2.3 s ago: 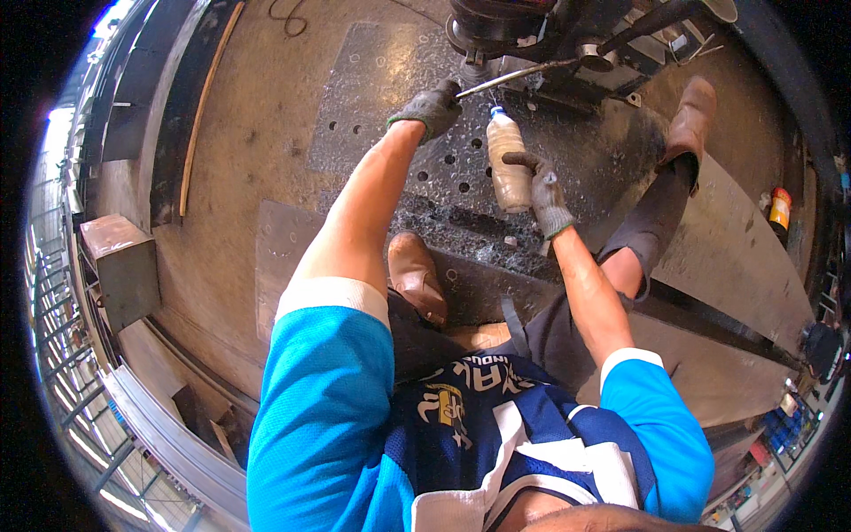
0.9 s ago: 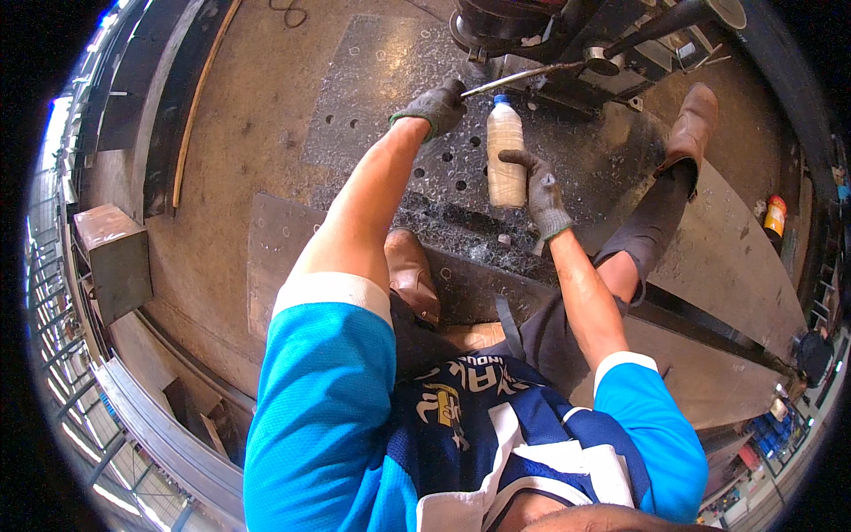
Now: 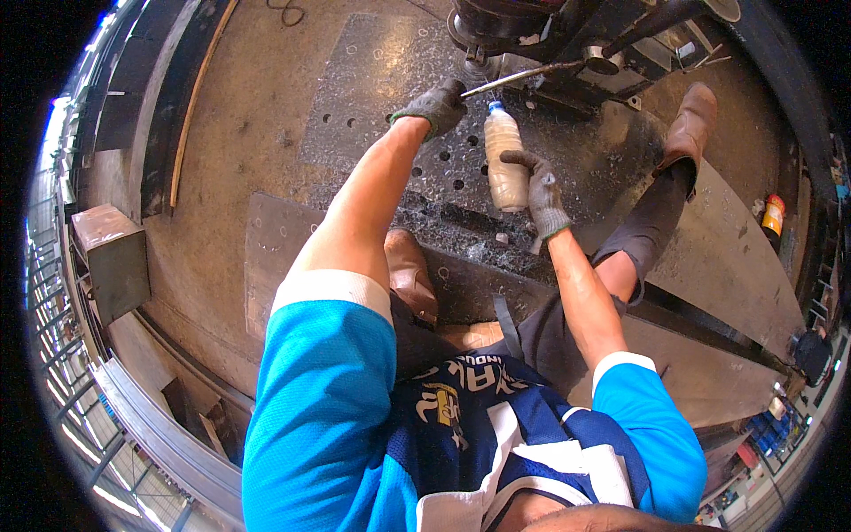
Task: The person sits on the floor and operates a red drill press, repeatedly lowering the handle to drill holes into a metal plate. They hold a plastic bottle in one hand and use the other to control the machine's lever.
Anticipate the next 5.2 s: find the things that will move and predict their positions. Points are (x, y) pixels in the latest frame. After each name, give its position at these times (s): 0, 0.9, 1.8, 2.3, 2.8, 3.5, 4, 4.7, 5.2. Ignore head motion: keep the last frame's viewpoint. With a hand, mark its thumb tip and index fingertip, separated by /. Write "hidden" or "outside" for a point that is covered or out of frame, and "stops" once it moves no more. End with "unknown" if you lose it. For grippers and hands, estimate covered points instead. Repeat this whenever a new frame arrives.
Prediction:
plastic bottle with blue cap: (505, 157) (503, 158) (505, 160) (504, 151) (507, 158) (506, 154) (508, 158) (587, 187) (718, 215)
spoked metal drill press feed handle: (529, 73) (530, 74) (532, 74) (532, 75) (531, 76) (531, 76) (533, 77) (523, 71) (515, 51)
left hand: (461, 107)/(460, 93) (465, 107)/(463, 96) (466, 109)/(462, 99) (467, 111)/(461, 100) (468, 112)/(463, 101) (472, 115)/(464, 102) (473, 114)/(466, 104) (466, 110)/(457, 100) (441, 100)/(422, 95)
right hand: (526, 156)/(501, 157) (524, 157)/(501, 158) (526, 157)/(503, 160) (524, 155)/(502, 158) (526, 160)/(505, 159) (523, 159)/(502, 158) (528, 157)/(505, 160) (578, 200)/(569, 190) (686, 225)/(694, 211)

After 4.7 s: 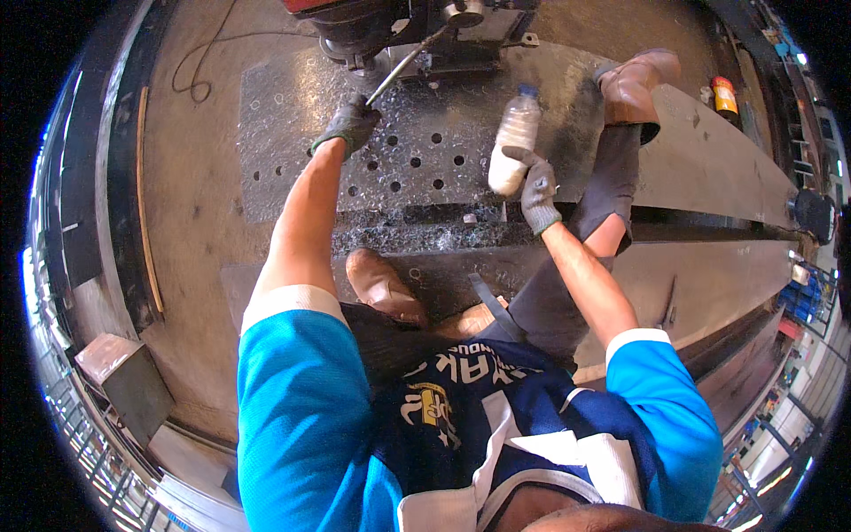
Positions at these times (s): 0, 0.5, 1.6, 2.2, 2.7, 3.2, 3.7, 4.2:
plastic bottle with blue cap: (515, 138) (644, 106) (664, 159) stops
spoked metal drill press feed handle: (415, 56) (398, 41) (532, 13) (503, 19) (497, 20) (507, 15) outside outside
flat green scraper strip: hidden hidden hidden hidden hidden hidden (322, 359) (328, 325)
left hand: (376, 115)/(365, 109) (347, 116)/(329, 119) (715, 86)/(694, 40) (714, 54)/(676, 3) (700, 46)/(667, 2) outside (227, 176)/(207, 165) (366, 342)/(354, 352)
right hand: (515, 154)/(503, 148) (630, 134)/(633, 118) (625, 184)/(621, 176) (584, 73)/(588, 64) (588, 64)/(593, 53) (658, 26)/(659, 3) (600, 58)/(596, 46) (586, 66)/(588, 54)

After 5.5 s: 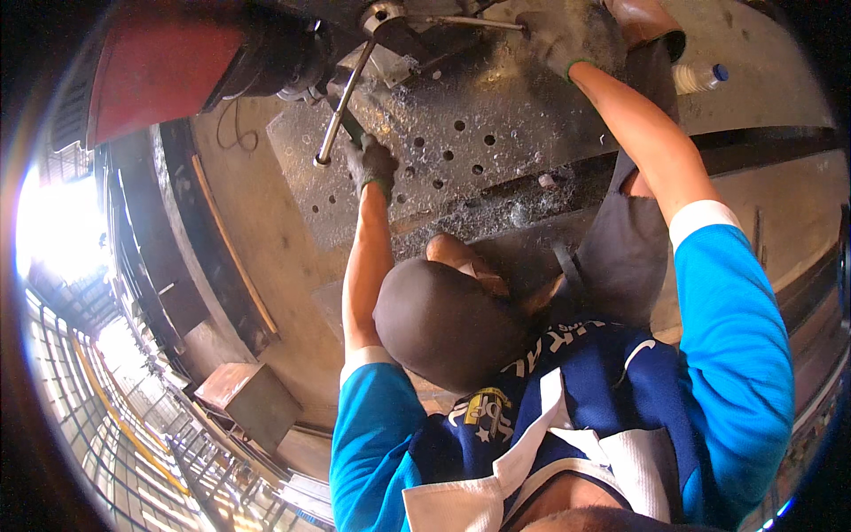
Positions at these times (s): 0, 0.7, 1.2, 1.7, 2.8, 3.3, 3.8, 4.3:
spoked metal drill press feed handle: (383, 21) (384, 22) (432, 5) outside outside outside outside outside
flat green scraper strip: (347, 120) (300, 220) (475, 129) hidden (317, 124) (304, 149) (305, 130) (359, 305)
left hand: (376, 137)/(375, 141) (334, 214)/(339, 213) (447, 170)/(446, 167) (442, 179)/(441, 162) (364, 126)/(364, 122) (338, 152)/(340, 151) (337, 146)/(338, 146) (392, 309)/(388, 310)
right hand: (530, 30)/(523, 22) (531, 32)/(526, 28) (545, 27)/(541, 16) (552, 20)/(547, 9) (568, 16)/(571, 13) (570, 17)/(569, 10) (552, 15)/(553, 12) (569, 6)/(565, 1)

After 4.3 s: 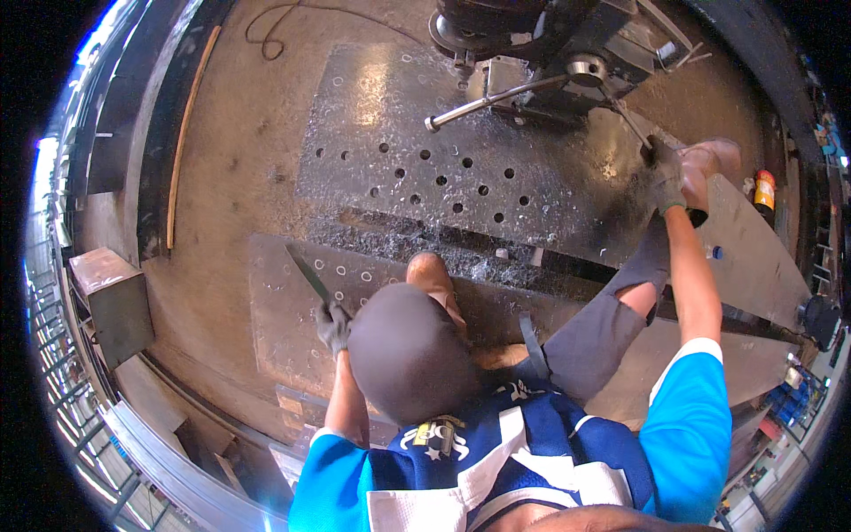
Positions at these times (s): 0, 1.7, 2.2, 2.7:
spoked metal drill press feed handle: (582, 73) (621, 111) (654, 128) (598, 193)
right hand: (645, 146)/(643, 140) (701, 179)/(697, 160) (707, 180)/(708, 163) (746, 183)/(743, 166)

